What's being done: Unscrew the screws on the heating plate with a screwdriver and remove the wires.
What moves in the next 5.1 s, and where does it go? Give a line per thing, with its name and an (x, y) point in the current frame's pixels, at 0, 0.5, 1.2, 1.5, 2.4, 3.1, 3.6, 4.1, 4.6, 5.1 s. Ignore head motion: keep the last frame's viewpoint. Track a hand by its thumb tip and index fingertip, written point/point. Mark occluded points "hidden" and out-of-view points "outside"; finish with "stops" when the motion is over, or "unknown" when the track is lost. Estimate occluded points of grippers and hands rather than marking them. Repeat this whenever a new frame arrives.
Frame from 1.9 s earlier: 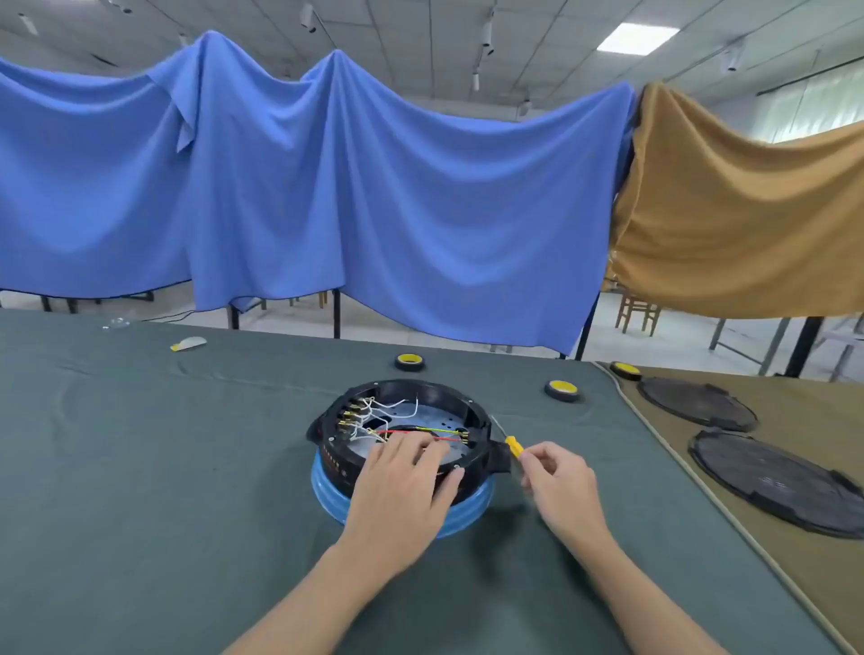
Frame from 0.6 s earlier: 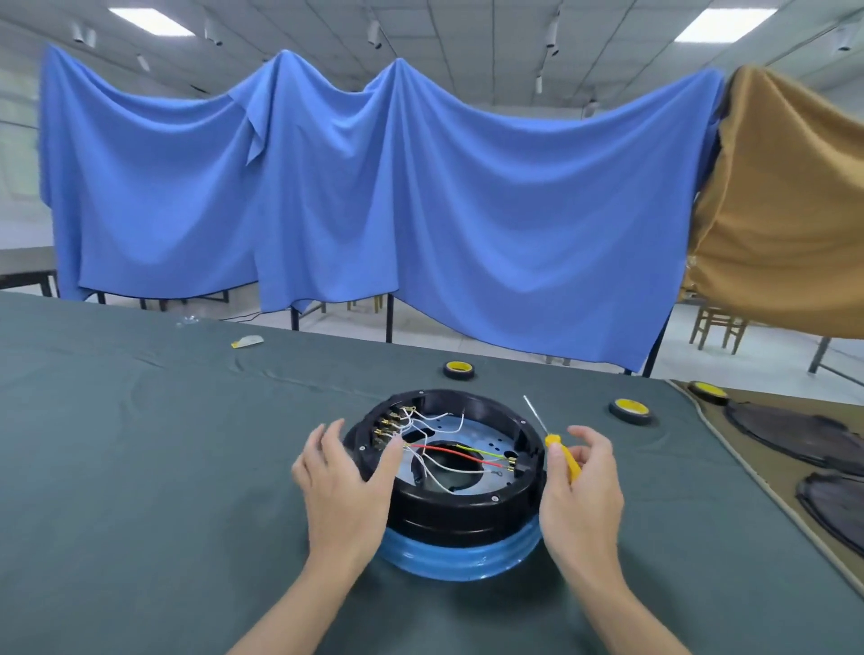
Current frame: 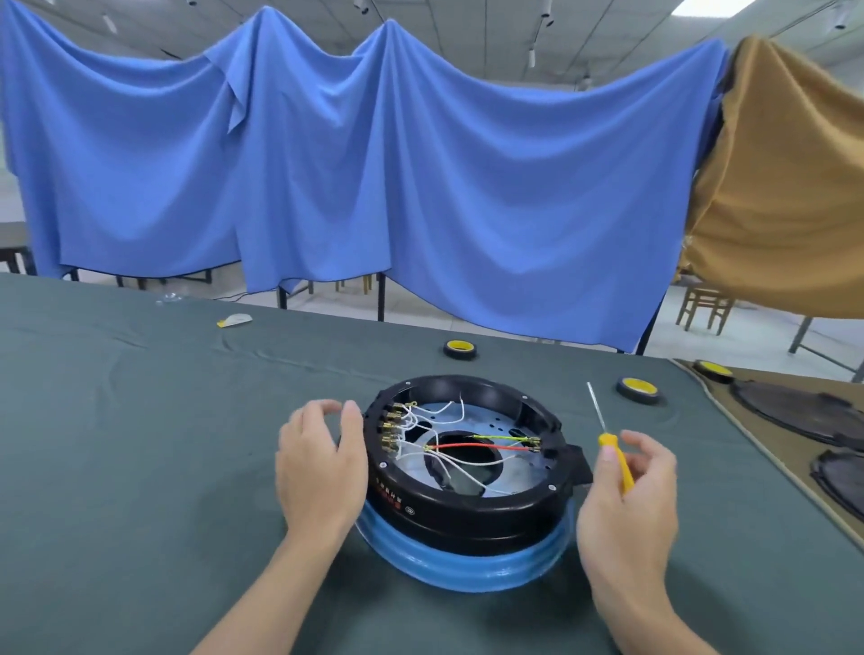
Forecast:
black and blue electric cooker: (468, 479) (458, 480) (455, 481) (449, 473) (432, 462) (423, 464) (417, 459) (423, 455) stops
yellow-handled screwdriver: (609, 443) (566, 430) (466, 403) (469, 387) (428, 396) (425, 404) (427, 412) (454, 393) (440, 393) (465, 381)
left hand: (345, 403)/(348, 412) (342, 407)/(357, 428) (373, 418)/(377, 420) (376, 425)/(376, 422) (356, 408)/(363, 400) (353, 409)/(371, 389) (353, 413)/(375, 402) (353, 411)/(359, 386) (354, 411)/(370, 396) (355, 410)/(369, 399)
right hand: (608, 441)/(614, 430) (564, 442)/(564, 425) (480, 358)/(490, 399) (479, 341)/(468, 373) (395, 385)/(425, 407) (403, 390)/(431, 423) (410, 395)/(433, 427) (443, 381)/(463, 411) (421, 379)/(438, 405) (447, 360)/(462, 392)

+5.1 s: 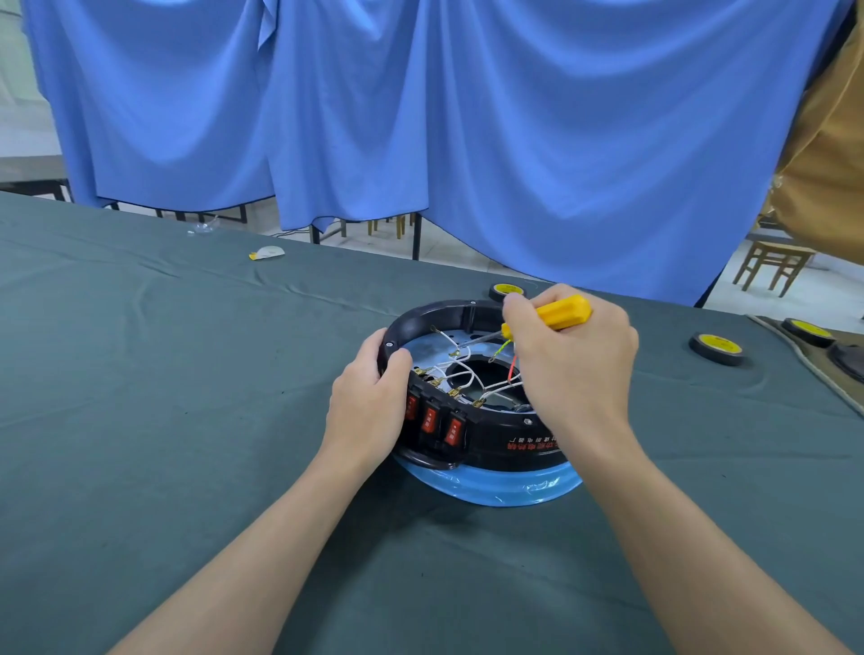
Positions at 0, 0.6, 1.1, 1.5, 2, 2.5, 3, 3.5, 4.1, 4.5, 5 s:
yellow-handled screwdriver: (537, 320) (502, 336) (523, 332) (517, 338) (524, 341) (515, 347) (512, 350) (521, 350) (521, 358) (556, 335) (663, 256)
right hand: (517, 293)/(530, 333) (502, 263)/(469, 319) (477, 328)/(477, 345) (479, 331)/(472, 358) (486, 335)/(472, 358) (477, 334)/(464, 354) (473, 336)/(461, 356) (482, 333)/(470, 361) (485, 334)/(481, 381) (518, 313)/(504, 345) (610, 212)/(585, 278)

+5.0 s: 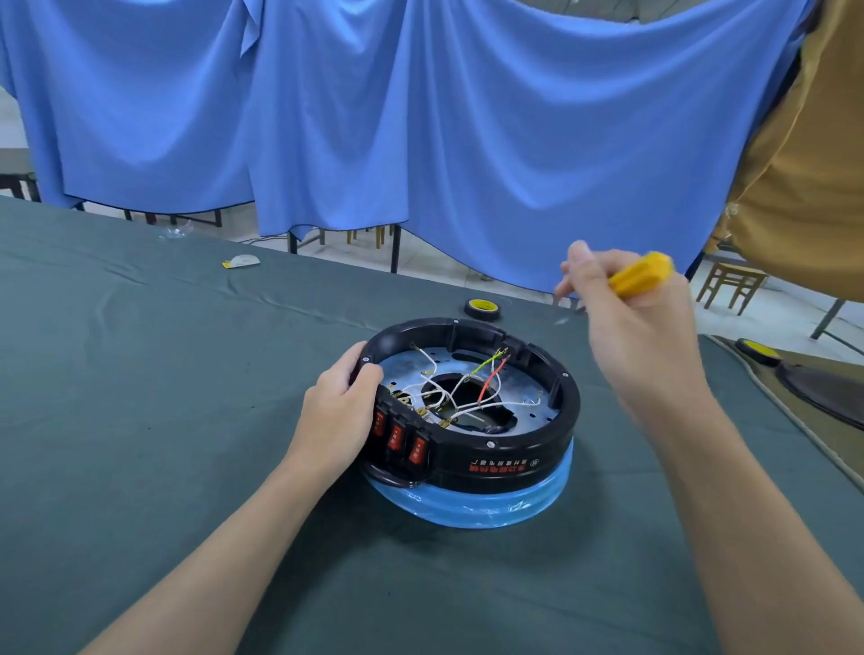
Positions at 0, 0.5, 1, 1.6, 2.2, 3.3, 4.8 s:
black and blue electric cooker: (470, 421) (470, 420) (470, 423) (472, 424) (469, 424) (489, 445) (476, 425)
yellow-handled screwdriver: (621, 284) (458, 342) (458, 359) (458, 345) (458, 315) (692, 432) (563, 351)
short white wire: hidden hidden hidden (437, 372) (454, 340) (669, 453) (691, 459)
left hand: (369, 367)/(399, 356) (373, 362)/(403, 349) (368, 365)/(395, 358) (372, 363)/(405, 348) (369, 362)/(397, 350) (404, 384)/(399, 350) (392, 375)/(383, 341)
right hand: (574, 240)/(551, 301) (456, 369)/(462, 368) (458, 385)/(473, 379) (485, 326)/(479, 335) (467, 346)/(485, 322) (693, 455)/(702, 445) (533, 312)/(516, 356)

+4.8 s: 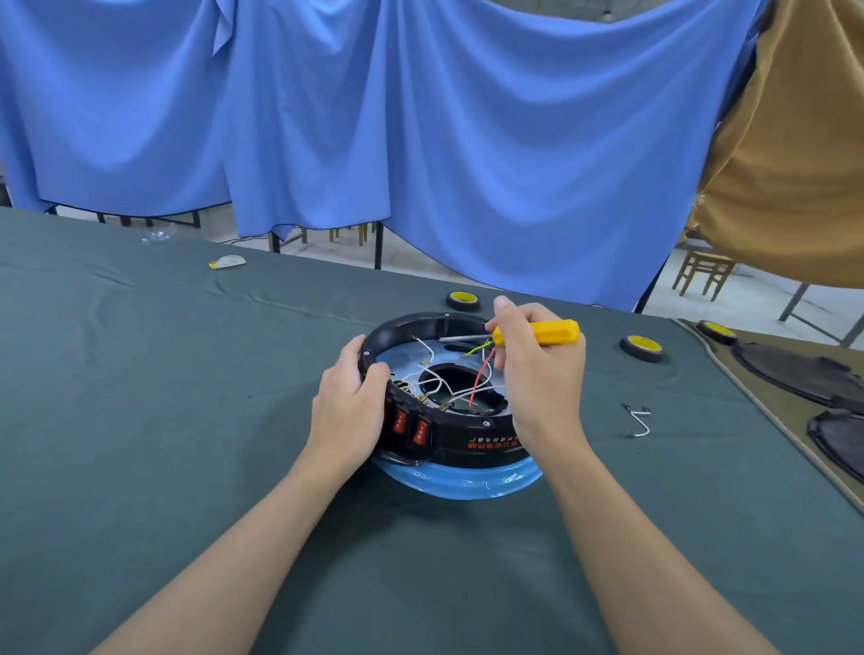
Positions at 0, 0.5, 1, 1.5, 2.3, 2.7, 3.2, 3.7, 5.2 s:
yellow-handled screwdriver: (527, 334) (502, 362) (500, 378) (502, 382) (506, 388) (508, 385) (523, 367) (433, 340) (532, 283)
right hand: (500, 301)/(487, 339) (460, 355)/(469, 379) (464, 368)/(469, 400) (466, 368)/(468, 405) (470, 371)/(475, 408) (475, 370)/(480, 406) (488, 335)/(486, 376) (416, 350)/(448, 357) (500, 304)/(490, 314)

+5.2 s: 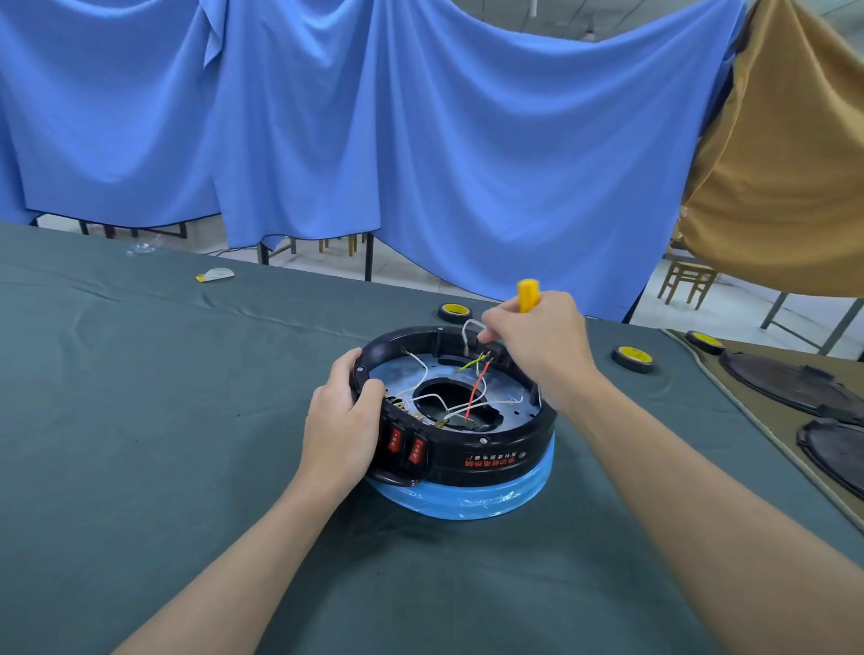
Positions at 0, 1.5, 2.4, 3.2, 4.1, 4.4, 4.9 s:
yellow-handled screwdriver: (528, 297) (701, 421) (521, 378) (532, 408) (538, 408) (534, 412) (541, 409)
short white wire: (467, 331) hidden (689, 441) stops
left hand: (369, 380)/(372, 350) (371, 384)/(369, 352) (357, 381)/(355, 343) (370, 387)/(370, 351) (373, 385)/(376, 358) stops
right hand: (496, 319)/(486, 329) (689, 388)/(677, 381) (483, 355)/(485, 385) (497, 371)/(490, 413) (505, 377)/(499, 416) (496, 377)/(492, 419) (505, 375)/(496, 418)

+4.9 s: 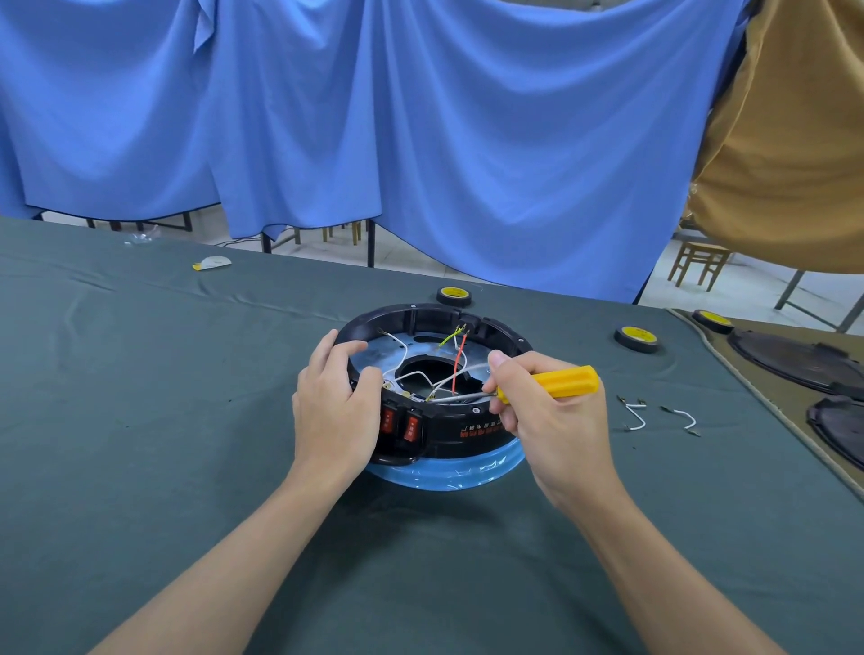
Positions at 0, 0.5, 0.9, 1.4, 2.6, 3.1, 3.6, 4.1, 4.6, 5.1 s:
black and blue electric cooker: (435, 397) (434, 394) (436, 393) (435, 394) (437, 430) stops
yellow-handled screwdriver: (529, 388) (524, 389) (537, 389) (548, 384) (489, 402) (490, 340) (506, 319) (635, 308) (611, 376) (600, 380)
long white wire: (463, 363) (463, 363) (463, 363) (463, 363) (464, 424) (471, 387) (494, 350) (614, 359) (606, 422) (601, 424)
right hand: (493, 353)/(483, 397) (487, 357)/(477, 397) (496, 355)/(488, 398) (522, 345)/(508, 386) (475, 421)/(468, 424) (464, 372)/(463, 376) (477, 326)/(482, 342) (600, 328)/(604, 346) (609, 397)/(617, 410) (601, 397)/(607, 405)

